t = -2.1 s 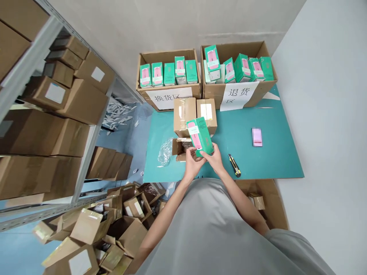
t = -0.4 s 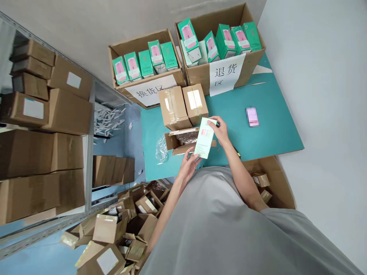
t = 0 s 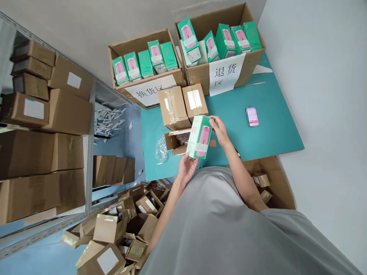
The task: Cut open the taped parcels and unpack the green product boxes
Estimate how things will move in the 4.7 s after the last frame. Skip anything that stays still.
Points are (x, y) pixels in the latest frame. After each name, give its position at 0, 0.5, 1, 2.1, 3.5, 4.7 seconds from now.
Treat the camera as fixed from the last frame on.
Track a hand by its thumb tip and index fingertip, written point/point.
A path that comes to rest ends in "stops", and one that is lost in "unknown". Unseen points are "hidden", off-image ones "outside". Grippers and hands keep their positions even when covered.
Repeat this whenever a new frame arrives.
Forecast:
green product box with pink picture: (200, 137) (201, 137) (200, 137) (200, 138) (198, 140) (218, 158)
left hand: (191, 152)/(192, 150) (197, 154)/(192, 148) (189, 150)/(194, 151) (197, 153)/(190, 145) (188, 153)/(189, 151) (209, 166)/(206, 156)
right hand: (208, 121)/(206, 119) (205, 124)/(207, 119) (208, 122)/(208, 117) (204, 122)/(205, 121) (202, 126)/(204, 122) (234, 152)/(233, 148)

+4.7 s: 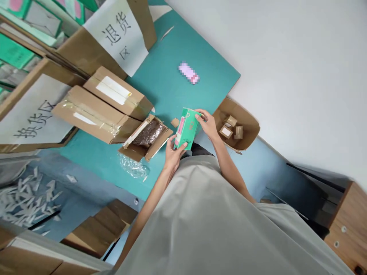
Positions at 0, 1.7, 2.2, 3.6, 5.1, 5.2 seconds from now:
green product box with pink picture: (188, 129) (122, 165) (124, 143) (121, 132) outside outside
right hand: (195, 113)/(193, 111) (139, 168)/(124, 175) (116, 120)/(124, 123) (115, 110)/(115, 115) outside (66, 17)/(69, 15)

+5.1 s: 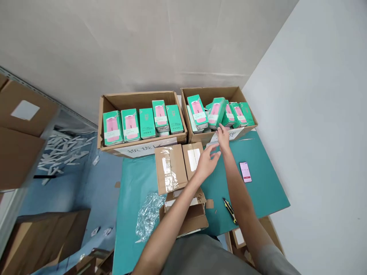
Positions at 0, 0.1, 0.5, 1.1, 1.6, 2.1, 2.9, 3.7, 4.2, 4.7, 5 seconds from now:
opened cardboard shipping box: (188, 214) (188, 214) (188, 214) (183, 224) (187, 213) (188, 207) (191, 201) outside outside hidden hidden
clear bubble wrap: (149, 216) (149, 216) (156, 210) (155, 199) (189, 206) (188, 202) (189, 195) (156, 259) outside hidden hidden
left hand: (220, 151)/(220, 145) (211, 167)/(211, 162) (148, 222)/(147, 218) (149, 218)/(149, 211) (179, 220)/(185, 211) (185, 208)/(186, 197) (165, 205)/(172, 202) outside unknown
right hand: (217, 124)/(215, 119) (216, 133)/(215, 127) (208, 188)/(207, 181) (198, 213)/(196, 207) (197, 206)/(196, 191) (192, 209)/(189, 205) (207, 198)/(204, 190) (173, 259)/(170, 239) outside outside outside

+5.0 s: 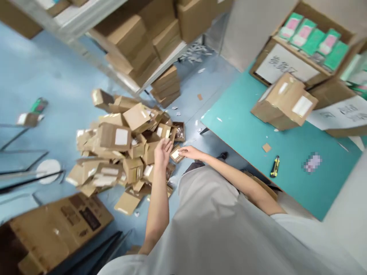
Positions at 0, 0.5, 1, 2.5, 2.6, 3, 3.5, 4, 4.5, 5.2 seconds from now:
small taped parcel with white labels: (296, 109) (296, 109) (295, 108) (246, 129) (243, 127) (245, 128) (248, 129) (243, 132) (250, 126) (244, 133)
left hand: (163, 140)/(165, 138) (252, 119)/(250, 119) (288, 115)/(285, 111) (235, 126)/(241, 115) (232, 125)/(238, 114) (228, 127)/(230, 117) (237, 123)/(234, 121) (226, 126)/(226, 127) (233, 125)/(231, 123) (227, 128)/(227, 124)
right hand: (178, 154)/(177, 154) (251, 133)/(249, 130) (287, 115)/(294, 113) (243, 149)/(254, 134) (243, 146)/(253, 131) (250, 140)/(257, 140) (262, 138)/(258, 138) (259, 146)/(253, 146) (264, 140)/(258, 142) (256, 147)/(254, 145)

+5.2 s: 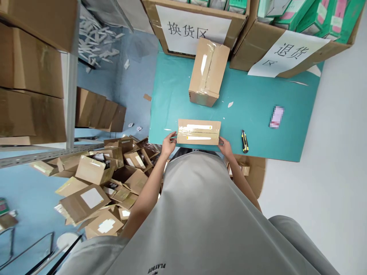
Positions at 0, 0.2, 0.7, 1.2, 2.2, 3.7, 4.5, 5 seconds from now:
small taped parcel with white labels: (198, 132) (198, 132) (198, 132) (198, 133) (198, 132) (199, 127) (193, 128) (211, 128)
left hand: (178, 138)/(177, 132) (181, 142)/(182, 134) (181, 132)/(182, 133) (181, 145)/(181, 141) (176, 136)/(176, 134) (181, 141)/(180, 137) (174, 124)/(173, 124) (214, 141)/(220, 132)
right hand: (215, 141)/(215, 136) (212, 142)/(212, 141) (217, 135)/(215, 139) (215, 145)/(212, 142) (218, 139)/(216, 135) (214, 141)/(214, 144) (212, 125)/(210, 129) (230, 128)/(228, 133)

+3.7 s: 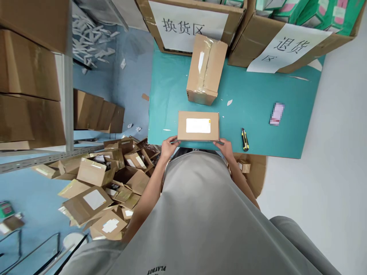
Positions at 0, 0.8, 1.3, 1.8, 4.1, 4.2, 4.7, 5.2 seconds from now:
small taped parcel with white labels: (198, 127) (192, 127) (210, 127) (209, 127) (218, 120) (221, 120) (210, 122) (200, 121)
left hand: (180, 141)/(179, 137) (172, 124)/(172, 124) (214, 140)/(220, 131) (215, 143)/(217, 133) (225, 138)/(222, 124) (229, 140)/(227, 125) (202, 123)/(197, 118) (181, 128)/(178, 122)
right hand: (213, 141)/(214, 143) (211, 124)/(209, 128) (230, 127)/(228, 131) (229, 129)/(227, 131) unknown

